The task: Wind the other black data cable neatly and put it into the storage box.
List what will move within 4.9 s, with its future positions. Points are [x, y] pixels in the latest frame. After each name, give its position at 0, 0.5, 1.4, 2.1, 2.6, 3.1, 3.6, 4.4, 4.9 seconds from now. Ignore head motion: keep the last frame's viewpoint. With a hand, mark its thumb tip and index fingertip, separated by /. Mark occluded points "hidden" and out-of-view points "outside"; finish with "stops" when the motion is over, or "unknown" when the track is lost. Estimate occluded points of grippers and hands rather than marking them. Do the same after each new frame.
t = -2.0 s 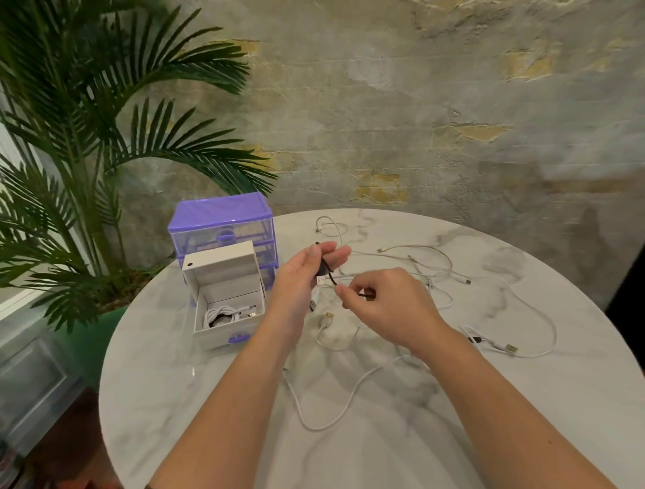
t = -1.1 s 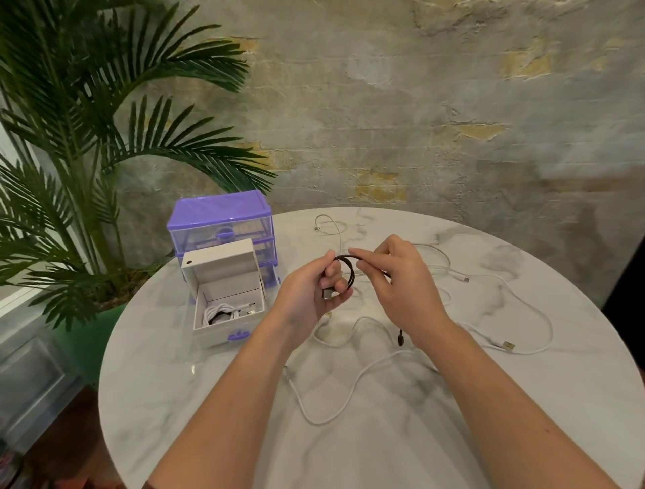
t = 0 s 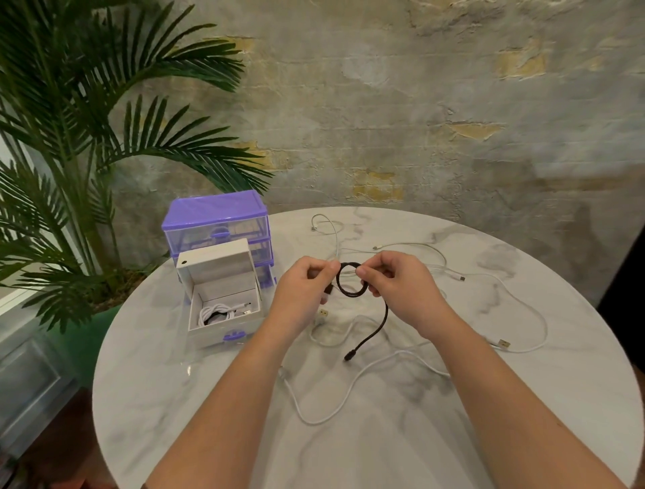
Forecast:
black data cable: [351, 280] [351, 276] [352, 272] [328, 249] [354, 265] [352, 268] [321, 248] [339, 256] [352, 264]
left hand: [337, 259]/[334, 269] [345, 265]/[340, 257] [342, 267]/[352, 270] [314, 247]/[320, 243] [343, 262]/[346, 259] [341, 263]/[343, 261] [310, 245]/[309, 243] [328, 250]/[331, 249] [343, 265]/[343, 260]
right hand: [358, 269]/[360, 276] [360, 266]/[361, 273] [360, 257]/[357, 260] [363, 273]/[358, 266] [378, 255]/[371, 247] [351, 265]/[344, 259] [366, 289]/[361, 280] [353, 263]/[351, 260] [373, 249]/[364, 250]

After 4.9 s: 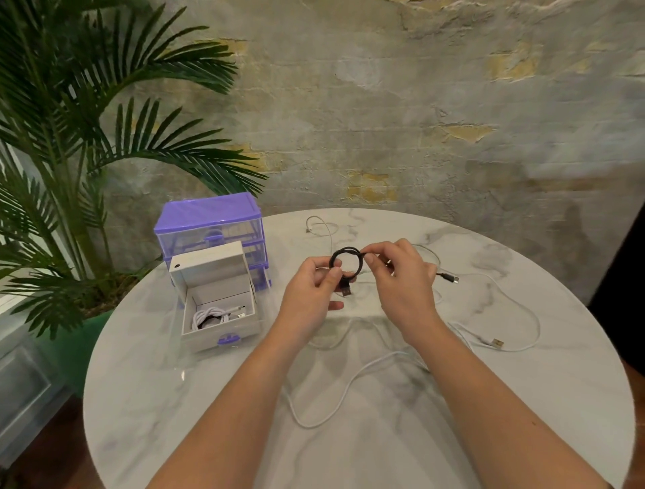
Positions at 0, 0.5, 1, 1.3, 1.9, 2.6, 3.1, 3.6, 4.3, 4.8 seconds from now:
black data cable: [347, 265] [340, 282] [343, 276] [350, 282] [346, 279] [334, 270] [333, 269] [336, 266] [333, 276] [343, 276]
left hand: [338, 267]/[337, 262] [337, 265]/[341, 265] [334, 264]/[339, 263] [341, 272]/[346, 265] [336, 267]/[341, 260] [318, 259]/[327, 263] [320, 260]/[331, 264] [323, 262]/[341, 267] [324, 250]/[338, 268] [337, 257]/[348, 271]
right hand: [367, 251]/[359, 251] [354, 261]/[347, 260] [381, 265]/[369, 256] [385, 251]/[378, 241] [358, 267]/[345, 264] [353, 296]/[356, 272] [385, 299]/[369, 289] [346, 268]/[354, 277] [360, 262]/[357, 269] [368, 256]/[358, 259]

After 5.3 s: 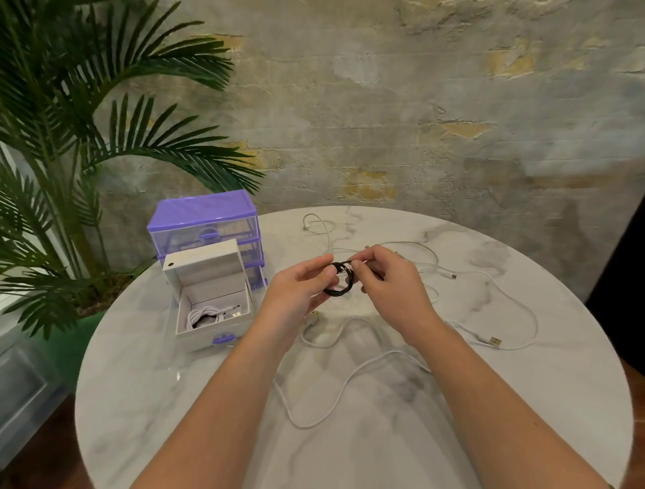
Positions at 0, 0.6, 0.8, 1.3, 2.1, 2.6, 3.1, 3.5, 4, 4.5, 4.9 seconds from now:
black data cable: [340, 278] [336, 264] [337, 267] [337, 271] [339, 268] [329, 272] [337, 273] [333, 270] [333, 267] [331, 258] [289, 270]
left hand: [335, 267]/[334, 256] [323, 257]/[328, 249] [328, 262]/[329, 250] [329, 267]/[326, 250] [327, 267]/[324, 250] [318, 265]/[313, 249] [330, 265]/[336, 261] [325, 260]/[332, 251] [323, 255]/[329, 251] [318, 254]/[325, 242] [269, 271]/[274, 263]
right hand: [354, 261]/[350, 263] [365, 262]/[356, 262] [361, 260]/[351, 258] [336, 272]/[325, 281] [328, 290]/[334, 274] [329, 306]/[337, 290] [345, 266]/[353, 280] [345, 268]/[353, 274] [345, 267]/[350, 271] [342, 264]/[335, 262] [299, 277]/[298, 271]

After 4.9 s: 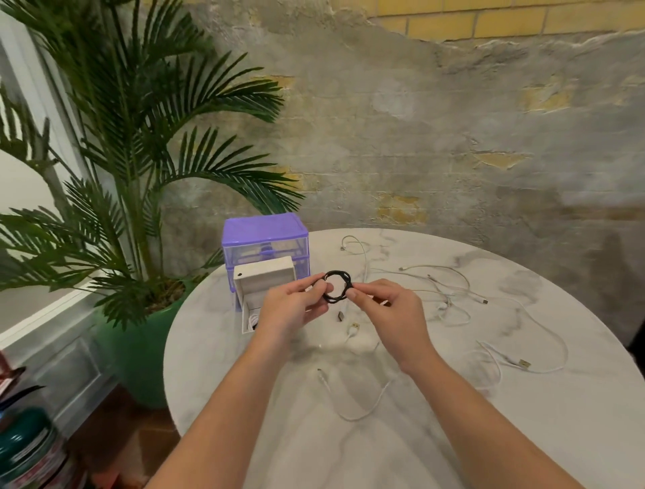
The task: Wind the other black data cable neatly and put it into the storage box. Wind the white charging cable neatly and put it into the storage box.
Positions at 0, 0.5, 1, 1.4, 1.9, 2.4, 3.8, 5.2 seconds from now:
black data cable: [337, 285] [273, 301] [266, 315] [265, 319] [259, 319] stops
white charging cable: [371, 348] [371, 348] [371, 348] [371, 348] [371, 348] [398, 336] [376, 307] [366, 284]
left hand: [323, 285]/[327, 279] [263, 298]/[252, 293] [246, 311]/[249, 303] [245, 315]/[241, 308] [317, 304]/[317, 304] [373, 346]/[368, 340] [339, 267]/[359, 255] [334, 277]/[347, 267]
right hand: [349, 292]/[348, 287] [276, 295]/[276, 295] [276, 298]/[270, 299] [274, 304]/[270, 307] [351, 309]/[349, 320] [394, 333]/[388, 329] [381, 317]/[377, 322] [414, 308]/[397, 292]

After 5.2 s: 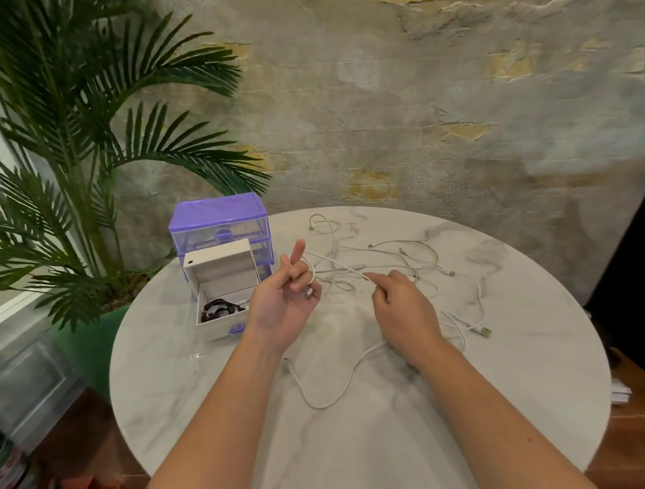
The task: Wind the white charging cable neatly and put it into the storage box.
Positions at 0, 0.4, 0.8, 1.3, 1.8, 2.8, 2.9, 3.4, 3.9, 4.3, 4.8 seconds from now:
white charging cable: [324, 262] [310, 287] [334, 287] [317, 264] [300, 271] [330, 269] [311, 268] [318, 275] [316, 267] [291, 263] [318, 269]
left hand: [293, 258]/[306, 246] [287, 249]/[303, 236] [331, 271]/[348, 273] [303, 250]/[301, 274] [291, 251]/[301, 265] [344, 271]/[351, 278] [328, 260]/[337, 269] [345, 271]/[343, 280] [310, 253]/[321, 270] [279, 248]/[284, 250] [320, 256]/[338, 255]
right hand: [378, 284]/[362, 269] [338, 309]/[341, 319] [372, 277]/[361, 293] [371, 270]/[360, 258] [413, 242]/[393, 231] [356, 280]/[341, 269] [350, 303]/[347, 283] [379, 265]/[361, 260] [416, 266]/[401, 250] [369, 279]/[368, 292] [357, 279]/[350, 298]

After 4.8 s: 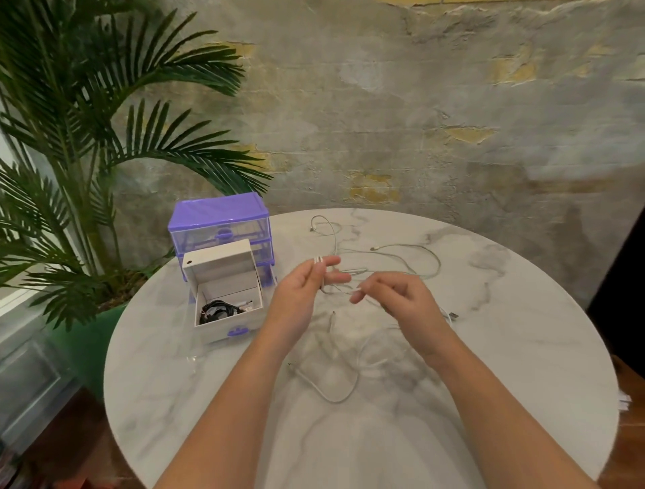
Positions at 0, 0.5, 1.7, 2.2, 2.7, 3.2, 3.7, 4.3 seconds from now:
white charging cable: [324, 272] [347, 284] [343, 285] [357, 287] [349, 289] [354, 285] [359, 285] [304, 249]
left hand: [322, 258]/[340, 257] [341, 279]/[352, 299] [332, 267]/[341, 280] [342, 277]/[359, 283] [341, 272]/[345, 279] [347, 280]/[356, 278] [347, 282]/[355, 288] [291, 255]/[301, 248]
right hand: [360, 282]/[353, 302] [375, 261]/[373, 259] [348, 283]/[345, 282] [368, 279]/[365, 293] [357, 284]/[356, 300] [363, 276]/[359, 286] [370, 275]/[366, 283] [355, 307]/[353, 320]

